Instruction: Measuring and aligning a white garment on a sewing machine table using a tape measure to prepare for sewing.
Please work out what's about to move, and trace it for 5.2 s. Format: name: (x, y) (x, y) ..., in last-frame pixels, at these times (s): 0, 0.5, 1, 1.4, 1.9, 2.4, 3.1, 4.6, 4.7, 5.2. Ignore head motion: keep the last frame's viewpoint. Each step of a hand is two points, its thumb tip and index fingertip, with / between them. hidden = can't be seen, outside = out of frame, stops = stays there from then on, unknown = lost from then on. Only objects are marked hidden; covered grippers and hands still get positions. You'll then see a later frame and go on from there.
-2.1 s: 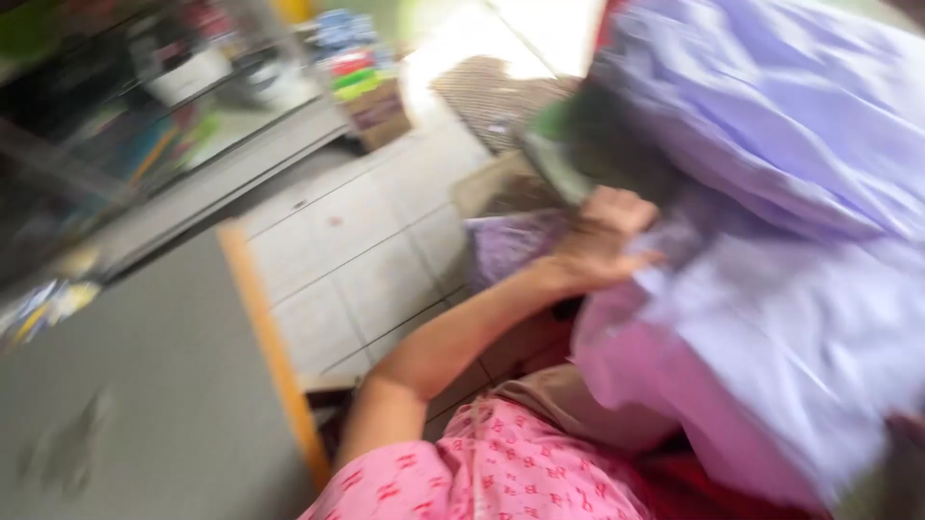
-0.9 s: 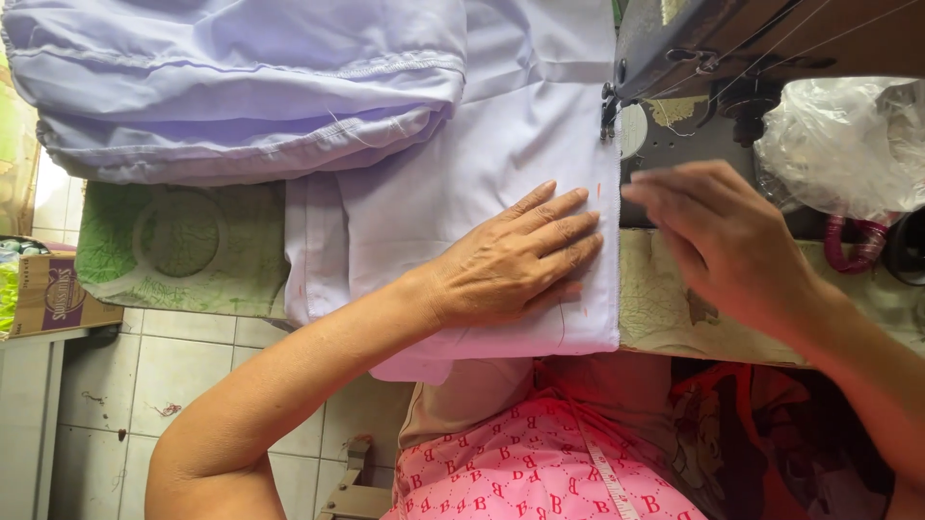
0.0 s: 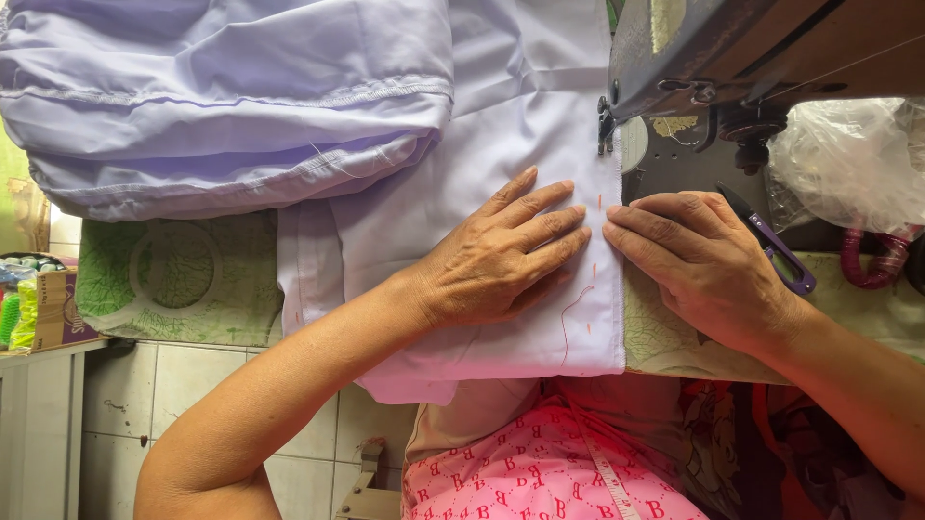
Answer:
white (pale lavender) garment: (405, 173) (399, 174) (406, 173) (402, 193) (400, 209) (395, 214) (409, 194) (413, 177) (414, 180) (433, 201)
left hand: (567, 264)/(585, 236) (570, 243)/(587, 214) (574, 217)/(592, 183) (527, 272)/(502, 184) (513, 258)/(522, 205) (575, 283)/(572, 213) (577, 312)/(582, 248) (577, 234)/(584, 179) (577, 228)/(585, 172) (549, 311)/(533, 223)
right hand: (660, 241)/(610, 230) (665, 224)/(613, 206) (638, 196)/(613, 176) (614, 324)/(606, 211) (612, 375)/(600, 287) (613, 370)/(606, 320) (605, 315)/(610, 261) (614, 248)/(621, 190) (616, 246)/(620, 185) (626, 348)/(610, 250)

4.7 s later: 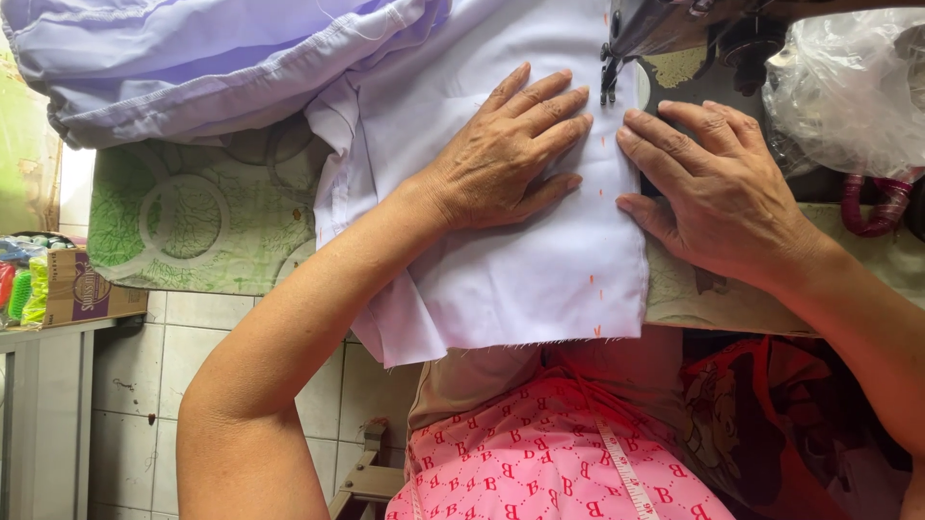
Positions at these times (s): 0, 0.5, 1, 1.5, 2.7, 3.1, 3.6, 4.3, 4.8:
white (pale lavender) garment: (419, 130) (437, 150) (457, 186) (469, 205) (444, 184) (436, 157) (418, 121) (415, 94) (404, 81)
left hand: (579, 180)/(588, 123) (551, 262)/(536, 176) (530, 274)/(521, 186) (584, 331)/(587, 333) (576, 279)/(576, 288) (578, 286)/(584, 234) (572, 276)/(588, 215) (580, 230)/(595, 170) (580, 200)/(590, 131)
right hand: (618, 196)/(623, 134) (626, 296)/(612, 199) (636, 310)/(620, 258) (647, 315)/(646, 310) (633, 293)/(634, 294) (617, 282)/(618, 234) (614, 276)/(618, 225) (624, 230)/(628, 183) (626, 194)/(630, 149)

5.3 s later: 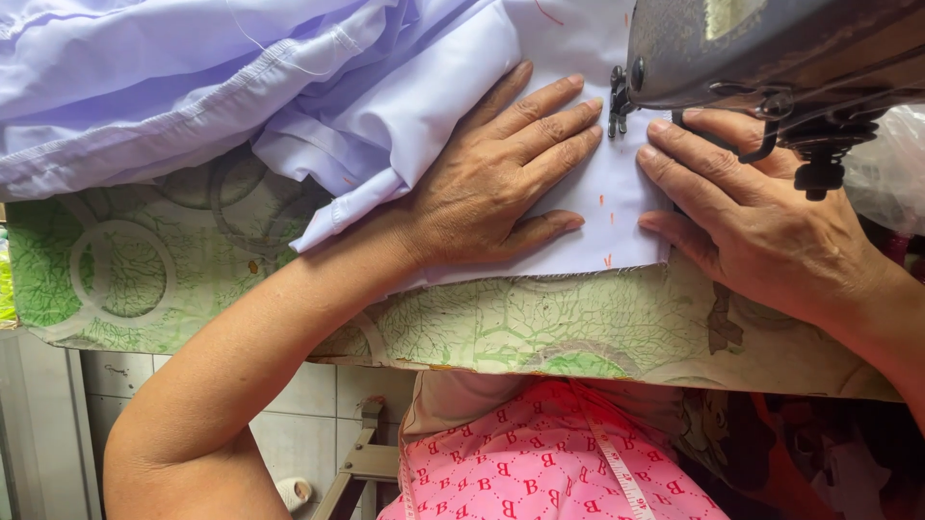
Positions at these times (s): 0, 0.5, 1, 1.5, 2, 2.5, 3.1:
white (pale lavender) garment: (361, 101) (387, 114) (387, 122) (383, 119) (380, 114) (365, 89) (364, 75)
left hand: (588, 223)/(600, 132) (585, 249)/(593, 247) (595, 258)/(587, 254) (588, 269)/(600, 249) (577, 271)/(591, 258) (573, 262)/(589, 250) (578, 211)/(598, 199)
right hand: (639, 212)/(647, 156) (668, 227)/(656, 223) (689, 256)/(655, 248) (698, 252)/(662, 250) (706, 250)/(648, 243) (727, 255)/(648, 241) (738, 214)/(654, 193)

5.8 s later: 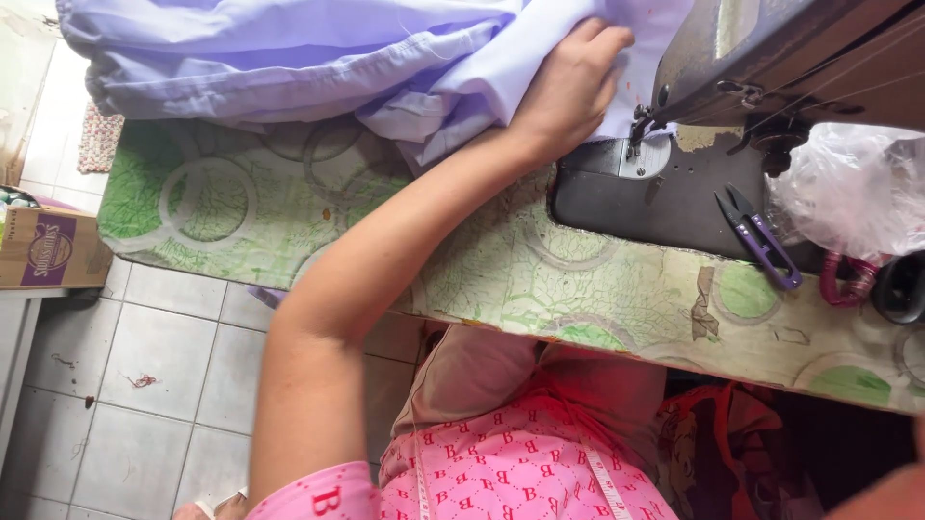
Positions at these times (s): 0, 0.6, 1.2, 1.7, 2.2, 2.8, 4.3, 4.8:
white (pale lavender) garment: (405, 65) (368, 36) (355, 111) (336, 147) (226, 249) (440, 189) (231, 101) (53, 362)
purple thread snips: (759, 238) (759, 238) (734, 209) (533, 224) (682, 247) (721, 308) stops
left hand: (623, 69)/(634, 42) (587, 21)/(589, 2) (378, 120)/(361, 137) (403, 202)/(407, 168) (266, 277)/(263, 281) (528, 361)/(591, 356) (102, 158)/(78, 131) unknown

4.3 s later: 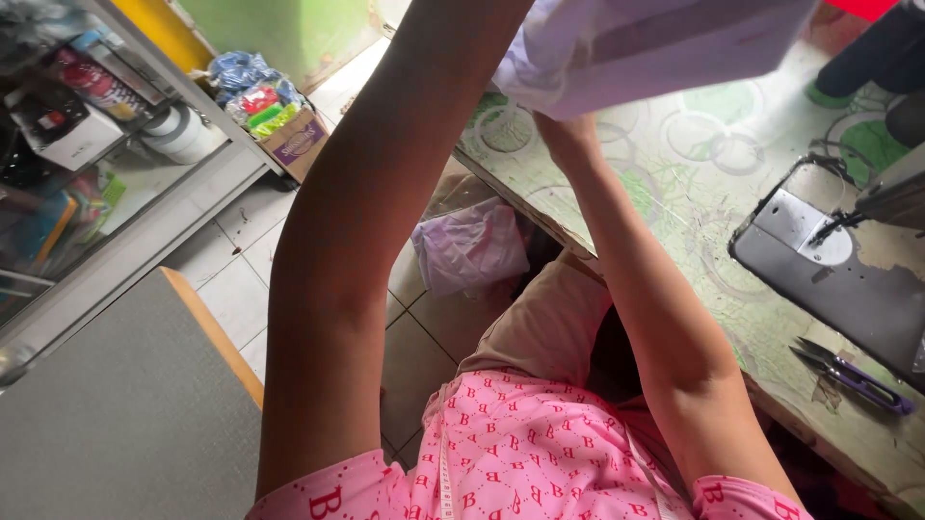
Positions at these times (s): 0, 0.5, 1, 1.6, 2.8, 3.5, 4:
white (pale lavender) garment: (643, 51) (561, 88) (531, 341) (533, 224) (669, 273) (687, 287) (694, 285)
right hand: (492, 86)/(527, 39) (464, 177)/(474, 197) (576, 305)/(593, 261) (635, 227)/(679, 176) (749, 370)/(743, 340) (722, 370)/(745, 341) (704, 341)/(723, 336)

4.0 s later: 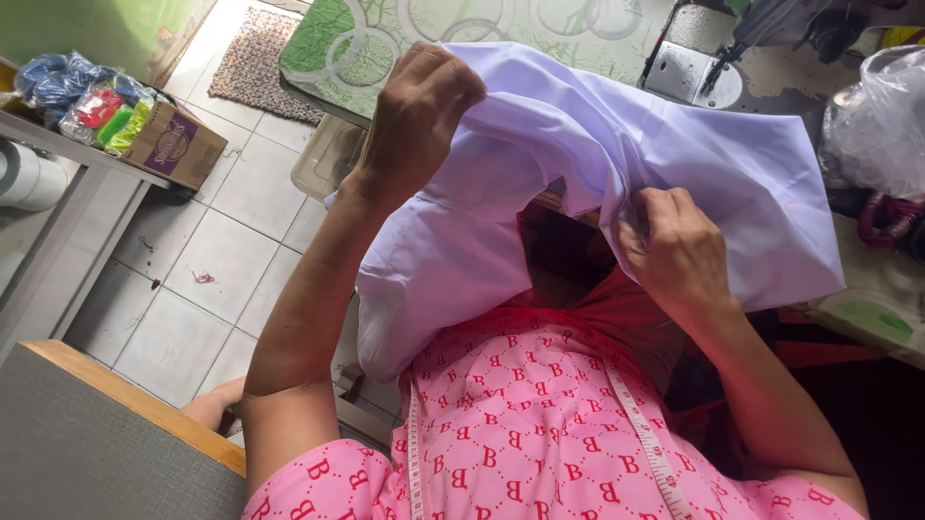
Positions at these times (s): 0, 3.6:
white (pale lavender) garment: (593, 166) (420, 229)
left hand: (476, 86)/(473, 99) (235, 240)/(245, 235)
right hand: (621, 220)/(637, 209) (574, 110)/(573, 109)

